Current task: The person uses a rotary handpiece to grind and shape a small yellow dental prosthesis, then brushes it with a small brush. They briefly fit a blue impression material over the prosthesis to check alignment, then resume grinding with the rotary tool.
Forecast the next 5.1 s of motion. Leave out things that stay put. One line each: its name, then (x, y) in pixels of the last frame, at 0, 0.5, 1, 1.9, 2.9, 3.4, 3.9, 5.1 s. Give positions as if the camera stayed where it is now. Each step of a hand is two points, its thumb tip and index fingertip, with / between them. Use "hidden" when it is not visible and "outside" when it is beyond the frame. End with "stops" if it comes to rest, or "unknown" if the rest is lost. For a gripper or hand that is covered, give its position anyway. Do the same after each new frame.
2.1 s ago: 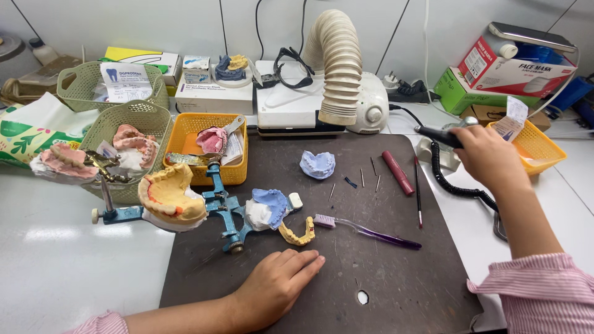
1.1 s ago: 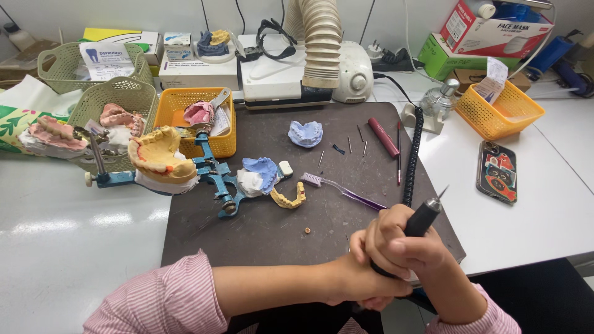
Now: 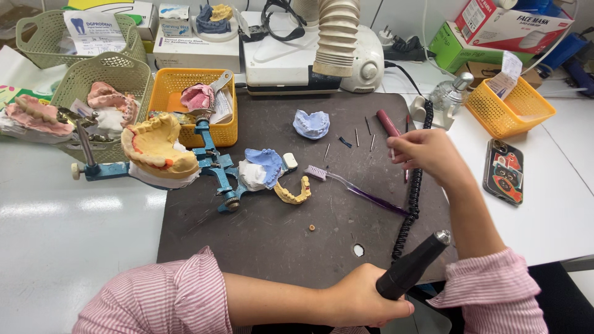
black rotary handpiece: (411, 267) (409, 281) (369, 275) (374, 267) (381, 270) (387, 274) (385, 265) (390, 266)
thin metal grinding bur: (327, 151) (327, 151) (359, 170) (451, 221) (440, 232) (440, 229) stops
left hand: (412, 311)/(391, 314) (409, 316)/(389, 315) (390, 310)/(372, 304) (396, 302)/(374, 300) (400, 302)/(377, 303) (403, 302)/(383, 300) stops
right hand: (391, 140)/(392, 147) (325, 157)/(336, 156) (343, 154)/(344, 148) (453, 222)/(445, 206) (439, 240)/(436, 220) (435, 240)/(437, 211) (447, 226)/(446, 217) (446, 227)/(443, 214)

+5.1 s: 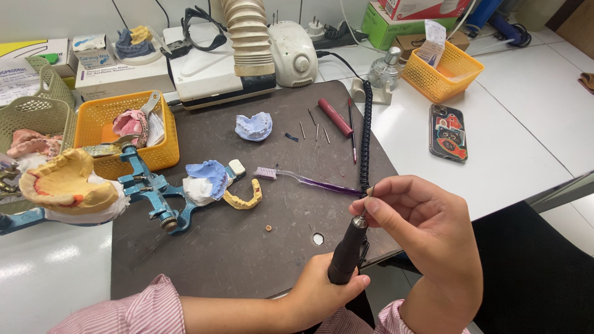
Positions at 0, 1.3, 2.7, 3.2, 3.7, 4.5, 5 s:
black rotary handpiece: (348, 250) (353, 253) (325, 176) (385, 193) (386, 78) (333, 80) (329, 83)
thin metal grinding bur: (366, 203) hidden (248, 145) hidden hidden (310, 120) (298, 119)
left hand: (366, 280)/(351, 284) (363, 281)/(348, 282) (356, 190)/(341, 163) (337, 235)/(333, 178) (258, 245)/(265, 229) (262, 243)/(266, 239) (262, 229)/(269, 223)
right hand: (376, 203)/(373, 191) (381, 212)/(377, 204) (360, 279)/(332, 264) (432, 198)/(392, 185) (391, 47)/(382, 69) (323, 74)/(316, 78) (315, 74)/(317, 82)

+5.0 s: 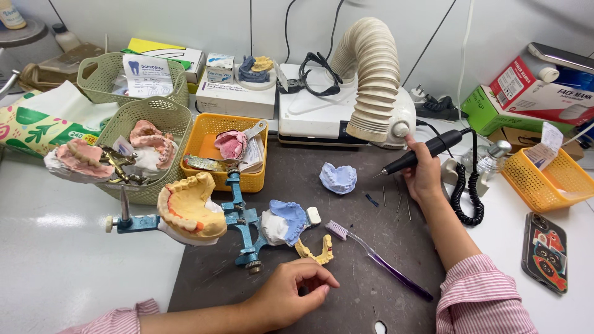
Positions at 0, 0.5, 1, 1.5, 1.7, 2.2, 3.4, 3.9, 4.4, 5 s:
black rotary handpiece: (422, 152) (423, 147) (427, 149) (428, 150) (429, 150) (430, 151) (455, 142) (506, 218) (424, 278) (418, 279)
thin metal grinding bur: (377, 175) (382, 173) (387, 167) (388, 168) (389, 167) (389, 168) (417, 148) (385, 195) (344, 258) (334, 262)
small yellow dental crown: hidden hidden hidden hidden hidden (331, 280) hidden (324, 272) (321, 262) (322, 260)
left hand: (326, 290)/(334, 286) (325, 291)/(342, 286) (328, 285)/(337, 279) (328, 288)/(338, 281) (328, 285)/(336, 279) (328, 282)/(335, 275) (325, 271)/(336, 263) (322, 281)/(332, 268) (316, 269)/(326, 259) (320, 267)/(327, 257)
right hand: (412, 139)/(409, 147) (417, 138)/(417, 147) (423, 137)/(419, 144) (423, 138)/(422, 153) (424, 138)/(423, 153) (425, 138)/(420, 143) (469, 122)/(451, 141) (527, 230)/(502, 225) (362, 274)/(368, 255) (353, 275)/(354, 261)

